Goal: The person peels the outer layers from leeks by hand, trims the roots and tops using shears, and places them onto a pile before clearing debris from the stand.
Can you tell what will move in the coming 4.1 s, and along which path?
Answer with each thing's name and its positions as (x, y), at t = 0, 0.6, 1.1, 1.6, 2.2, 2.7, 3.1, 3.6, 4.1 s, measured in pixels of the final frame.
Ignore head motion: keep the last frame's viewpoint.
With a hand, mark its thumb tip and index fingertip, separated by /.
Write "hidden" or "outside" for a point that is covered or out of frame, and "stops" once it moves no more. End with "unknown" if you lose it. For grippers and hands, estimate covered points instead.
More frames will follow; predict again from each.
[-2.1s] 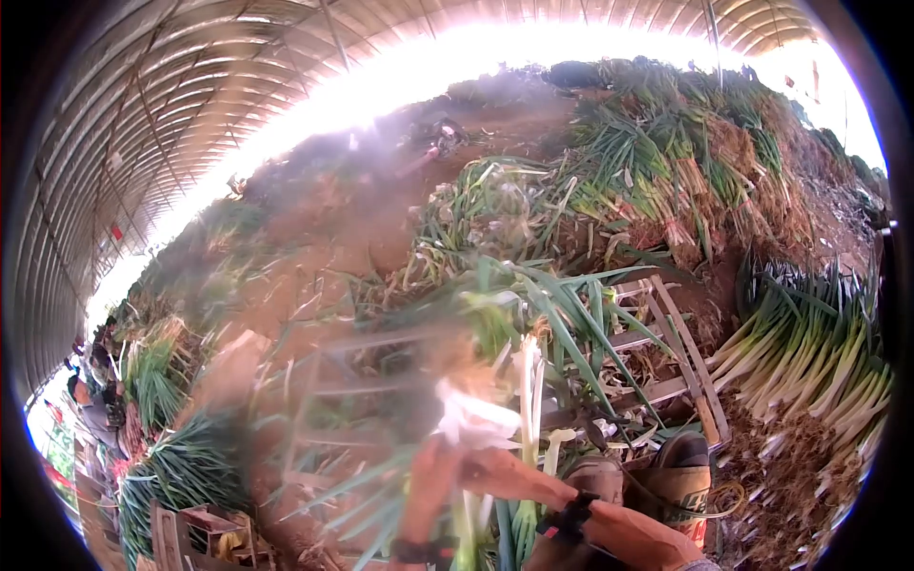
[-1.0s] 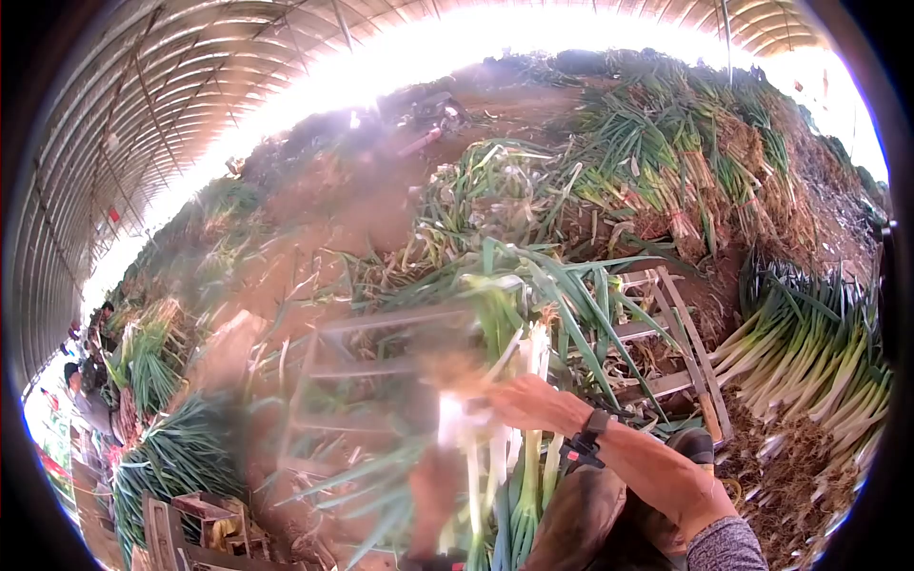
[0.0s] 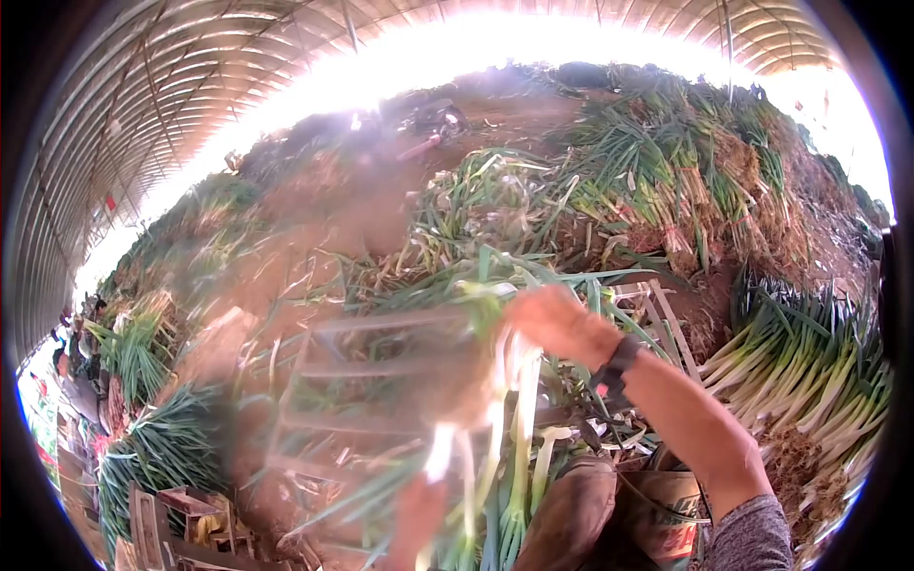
bunch of leeks: (437, 460) (420, 463) (439, 467) (442, 478) (445, 465) (435, 480) (434, 479) (422, 488) (460, 493)
peeled white leek skins: (500, 350) (519, 364) (467, 441) (497, 450) (496, 395) (536, 294) (517, 359) (442, 233) (460, 332)
left hand: (433, 487)/(431, 481) (431, 477)/(428, 474) (450, 488)/(452, 477) (470, 488)/(458, 471) (465, 477)/(458, 469) (448, 502)/(449, 502) (445, 504)/(447, 500) (432, 512)/(435, 501) (476, 523)/(474, 516)
right hand: (525, 321)/(513, 318) (519, 364)/(538, 376) (456, 455)/(444, 432) (471, 444)/(483, 436) (482, 398)/(484, 396) (521, 270)/(518, 276) (514, 364)/(501, 341) (469, 291)/(474, 224) (475, 439)/(451, 431)

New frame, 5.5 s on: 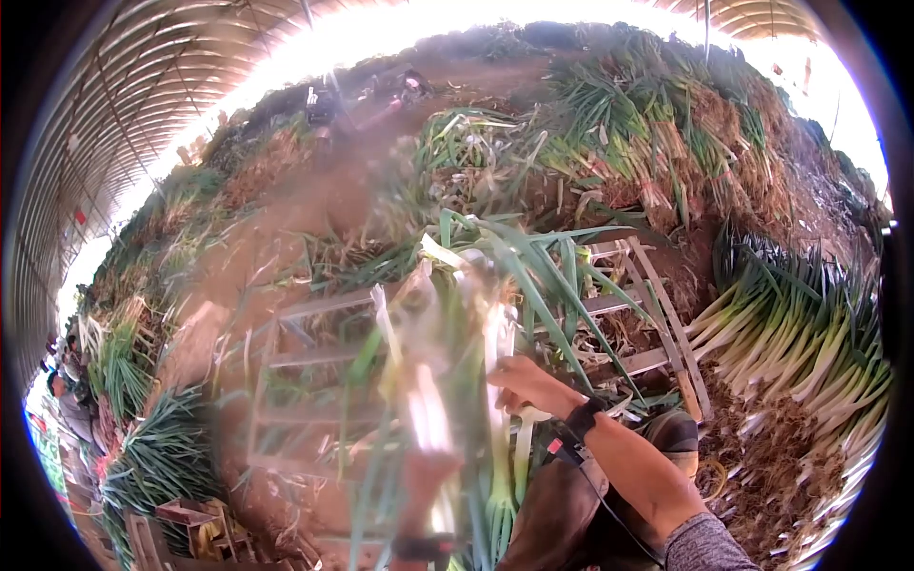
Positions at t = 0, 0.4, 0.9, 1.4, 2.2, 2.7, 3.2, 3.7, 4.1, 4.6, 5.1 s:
bunch of leeks: (431, 443) (422, 437) (407, 454) (388, 479) (307, 497) (210, 557) (194, 510) (261, 425) (275, 412) (268, 427) (278, 407)
left hand: (459, 460)/(445, 444) (447, 454)/(429, 426) (437, 485)/(434, 458) (404, 500)/(399, 476) (342, 545)/(338, 499) outside/(125, 488) (139, 471)/(117, 434) (243, 406)/(216, 374) (262, 387)/(234, 355) (256, 392)/(225, 359) (266, 401)/(236, 367)
right hand: (494, 381)/(493, 382) (450, 429)/(448, 418) (457, 412)/(457, 347) (474, 179)/(468, 192) (404, 501)/(354, 481) (510, 449)/(512, 453) (464, 486)/(455, 475) (398, 537)/(397, 526) (413, 527)/(396, 518) (437, 544)/(426, 532) (395, 529)/(393, 514)

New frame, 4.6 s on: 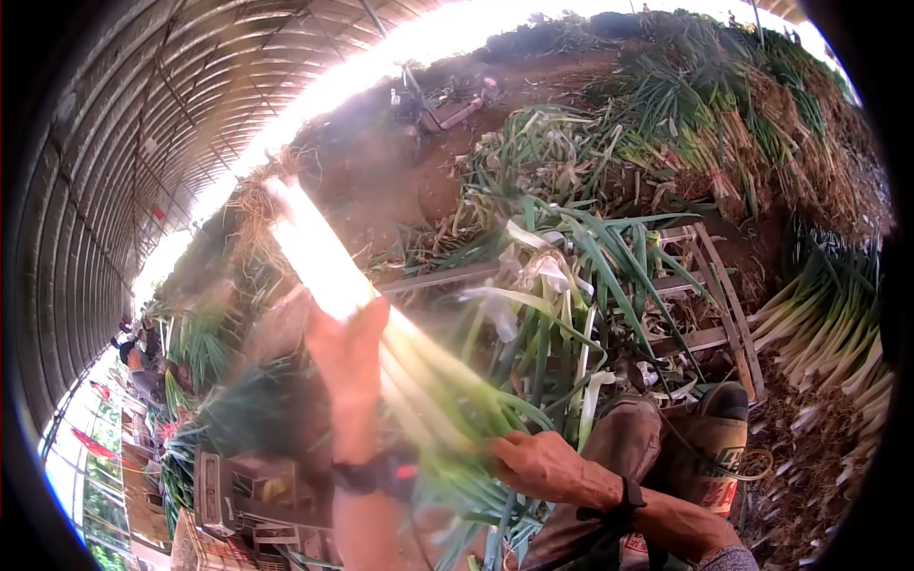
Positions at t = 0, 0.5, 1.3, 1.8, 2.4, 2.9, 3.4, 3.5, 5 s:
bunch of leeks: (378, 335) (385, 329) (423, 330) (417, 340) (389, 355) (427, 335) (536, 321) (560, 292) hidden
left hand: (376, 304)/(354, 280) (382, 311)/(362, 285) (426, 307)/(412, 287) (423, 325)/(417, 310) (381, 324)/(372, 304) (444, 332)/(438, 306) (546, 382)/(540, 328) (539, 421)/(539, 375) (631, 360)/(620, 332)
right hand: (498, 465)/(491, 451) (464, 457)/(464, 446) (497, 450)/(494, 447) (508, 469)/(491, 465) (539, 219)/(529, 185) (478, 314)/(407, 307) (540, 267)/(534, 278) (574, 214)/(570, 220) unknown

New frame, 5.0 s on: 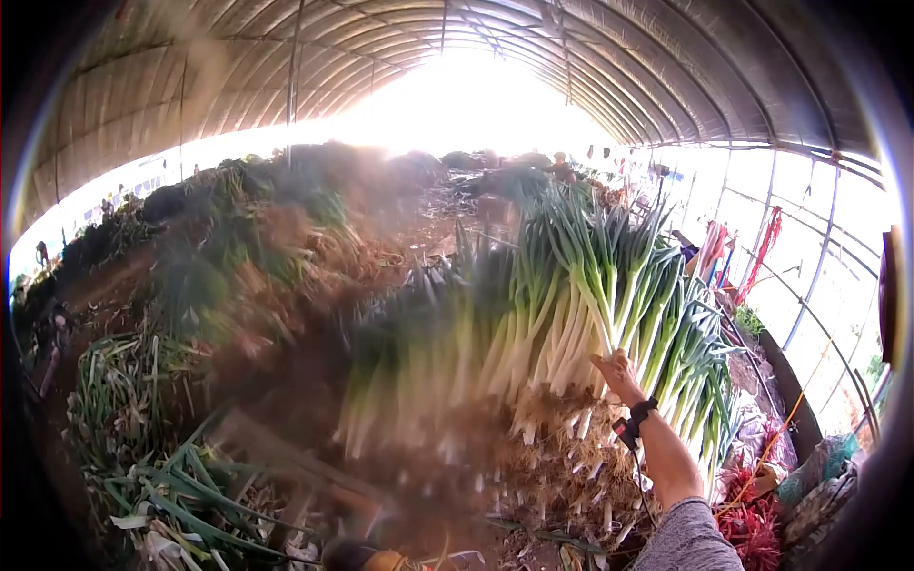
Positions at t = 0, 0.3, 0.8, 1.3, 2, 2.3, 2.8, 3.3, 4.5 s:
bunch of leeks: (611, 311) (602, 310) (568, 297) hidden hidden hidden hidden hidden hidden
metal shears: outside outside outside outside outside outside (249, 567) (218, 482) hidden
bunch of green leek trimmings: hidden hidden hidden hidden hidden hidden hidden (158, 561) (147, 517)

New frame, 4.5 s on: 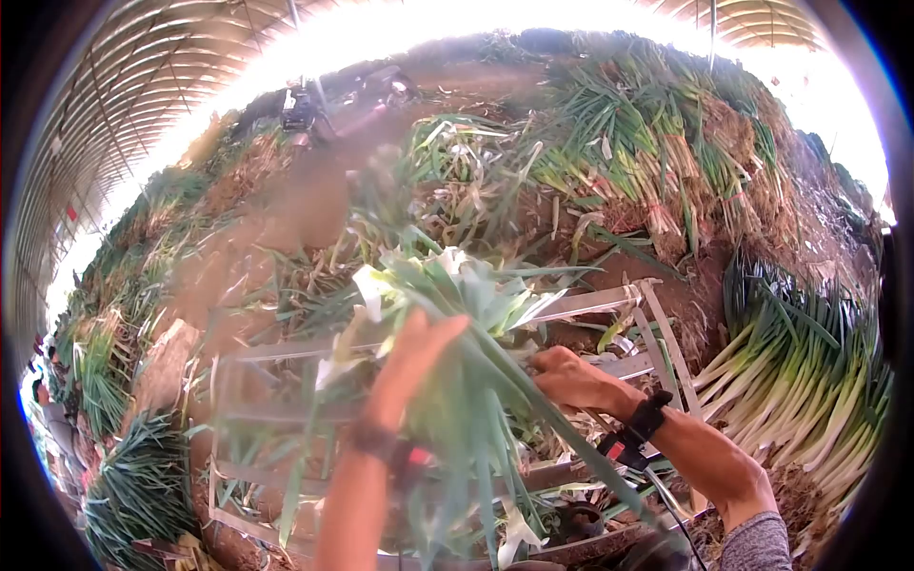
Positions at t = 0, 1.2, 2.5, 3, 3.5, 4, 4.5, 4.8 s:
metal shears: hidden (651, 443) (698, 454) (692, 451) (696, 453) (721, 538) outside (709, 535)
bunch of green leek trimmings: (454, 343) (421, 335) stops
left hand: (460, 318)/(451, 317) outside (384, 479)/(341, 428) (472, 561)/(456, 548) (476, 567)/(462, 556) (457, 547)/(448, 550) (445, 547)/(449, 539) (464, 549)/(450, 554)
right hand: (530, 384)/(532, 389) (700, 484)/(703, 474) (687, 521)/(697, 510) (683, 514)/(697, 509) (687, 519)/(699, 487) outside outside (725, 537)/(735, 525)

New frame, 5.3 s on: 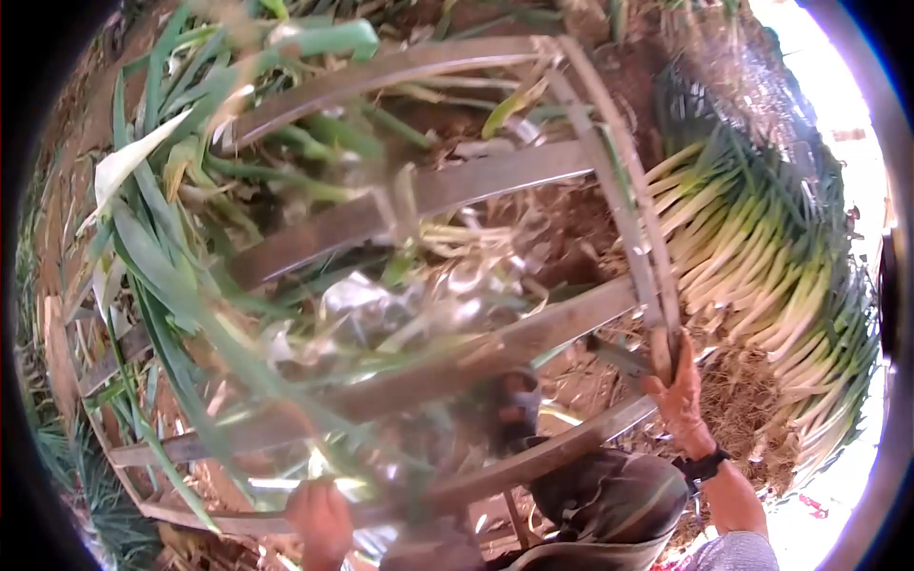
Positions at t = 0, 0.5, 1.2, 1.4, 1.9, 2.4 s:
metal shears: (617, 354) (637, 352) (769, 367) (747, 435) (661, 381) hidden
slatted metal stand: (393, 293) (348, 297) (375, 258) (358, 240) (395, 108) (376, 83)
left hand: (332, 491)/(332, 484) (366, 511)/(354, 495) (369, 536)/(366, 507) outside/(269, 534) unknown
right hand: (644, 377)/(681, 330) (672, 369)/(681, 334) (775, 468)/(772, 477) (736, 523)/(737, 529) (647, 446)/(646, 451) (288, 246)/(294, 205)

